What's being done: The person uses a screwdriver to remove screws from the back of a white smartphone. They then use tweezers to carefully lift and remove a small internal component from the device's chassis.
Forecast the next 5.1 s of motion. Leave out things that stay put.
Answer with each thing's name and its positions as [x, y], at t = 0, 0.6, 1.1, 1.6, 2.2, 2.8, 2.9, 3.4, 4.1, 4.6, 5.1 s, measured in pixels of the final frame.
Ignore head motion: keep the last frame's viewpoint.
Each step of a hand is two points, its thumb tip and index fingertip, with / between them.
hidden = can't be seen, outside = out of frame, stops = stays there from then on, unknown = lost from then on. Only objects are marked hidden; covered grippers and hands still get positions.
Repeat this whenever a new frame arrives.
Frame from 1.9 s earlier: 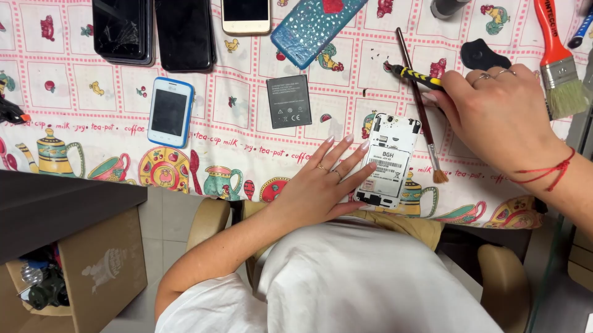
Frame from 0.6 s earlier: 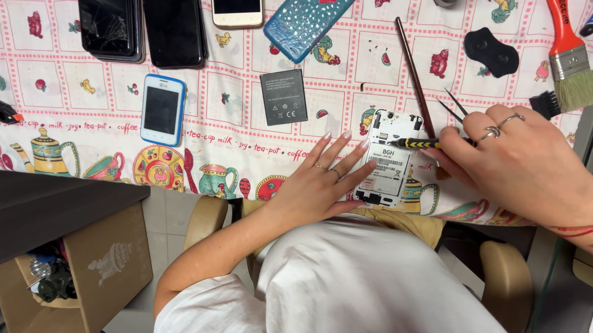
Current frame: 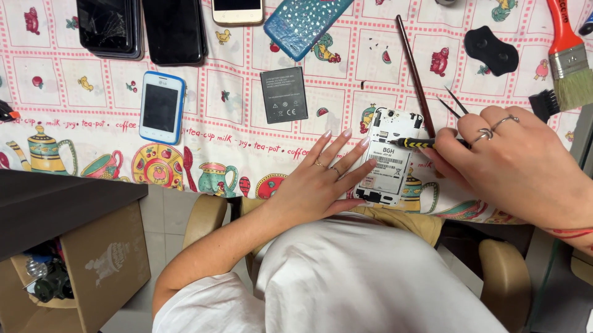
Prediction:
yellow and black screwdriver: [425, 142] [423, 145] [422, 142] [408, 146] [418, 144] [420, 142] [421, 142] [412, 143] [416, 143] [414, 142] [422, 142]
right hand: [429, 151]/[466, 148] [466, 145]/[458, 141] [464, 145]/[452, 131] [457, 154]/[428, 150] [468, 145]/[418, 146] [430, 156]/[440, 126] [456, 143]/[454, 138] [479, 137]/[440, 145] [474, 138]/[448, 138] [477, 141]/[434, 138] [467, 141]/[458, 137]

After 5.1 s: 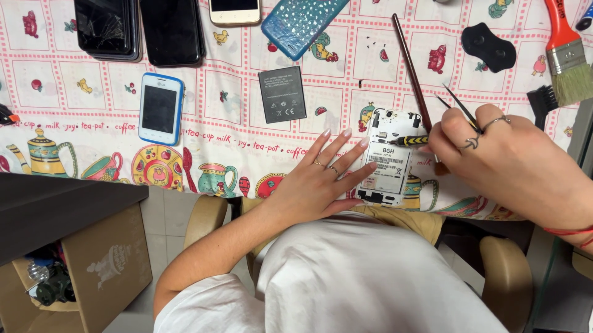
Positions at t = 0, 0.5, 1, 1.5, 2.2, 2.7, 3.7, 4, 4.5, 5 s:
right hand: [465, 138]/[457, 134] [488, 136]/[446, 139] [479, 137]/[443, 131] [462, 136]/[460, 134] [468, 137]/[437, 138] [466, 139]/[436, 138] [467, 139]/[435, 138] [443, 144]/[452, 136] [474, 142]/[437, 142] [455, 147]/[421, 126]

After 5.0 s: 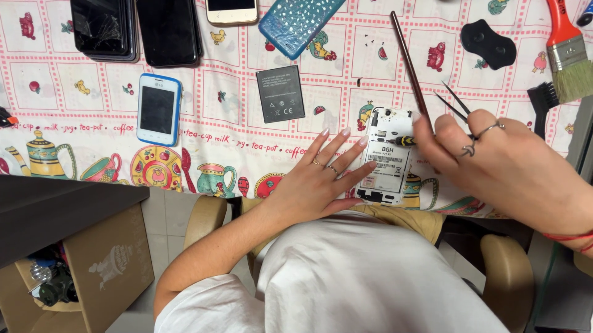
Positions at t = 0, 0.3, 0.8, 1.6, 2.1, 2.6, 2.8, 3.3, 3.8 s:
right hand: [455, 146]/[419, 125] [477, 134]/[441, 137] [466, 141]/[431, 127] [478, 139]/[431, 141] [463, 139]/[452, 138] [469, 137]/[440, 141] [470, 138]/[438, 143] [469, 137]/[437, 141] [468, 143]/[429, 143]

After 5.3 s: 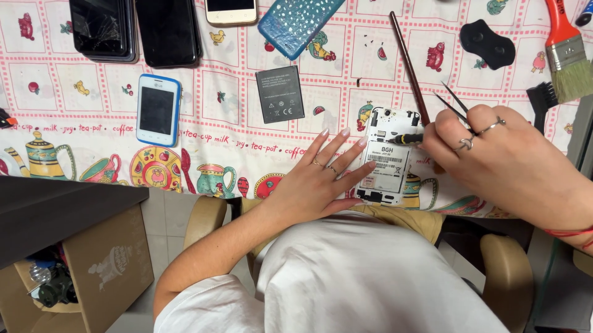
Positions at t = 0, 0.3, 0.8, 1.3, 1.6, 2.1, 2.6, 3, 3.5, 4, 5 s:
right hand: [458, 137]/[447, 134] [429, 148]/[442, 120] [466, 139]/[430, 143] [456, 141]/[419, 129] [463, 137]/[432, 138] [465, 135]/[433, 138] [466, 136]/[432, 136] [467, 136]/[432, 134] [469, 138]/[437, 136] [468, 138]/[435, 136] [467, 145]/[433, 142]

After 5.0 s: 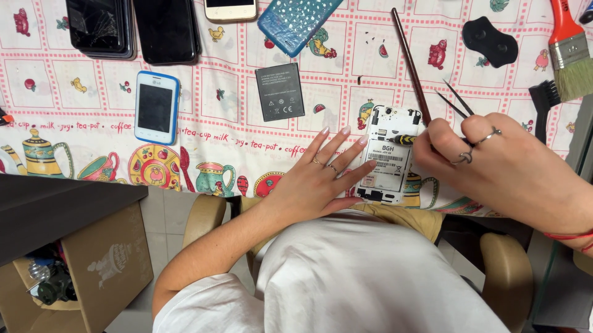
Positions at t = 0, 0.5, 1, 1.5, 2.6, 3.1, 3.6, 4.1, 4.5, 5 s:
right hand: [468, 144]/[434, 141] [467, 144]/[437, 142] [459, 142]/[409, 135] [470, 139]/[436, 134] [423, 154]/[442, 129] [465, 139]/[436, 137] [465, 138]/[436, 139] [466, 138]/[436, 139] [468, 139]/[445, 137] [470, 139]/[431, 139]

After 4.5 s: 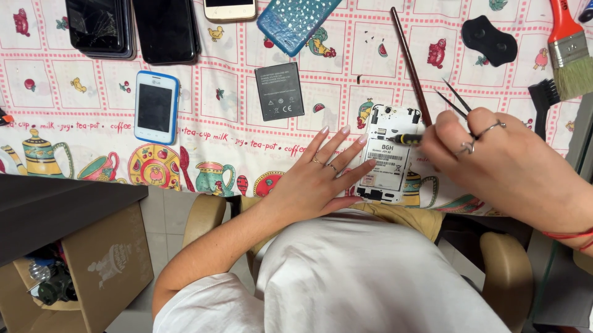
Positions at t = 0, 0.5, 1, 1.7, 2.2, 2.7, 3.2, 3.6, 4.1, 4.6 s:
right hand: [467, 138]/[444, 136] [469, 138]/[430, 138] [423, 151]/[462, 135] [469, 139]/[439, 142] [442, 145]/[424, 121] [431, 147]/[450, 137] [467, 139]/[420, 138] [460, 135]/[426, 128] [465, 135]/[439, 136] [465, 135]/[437, 135]

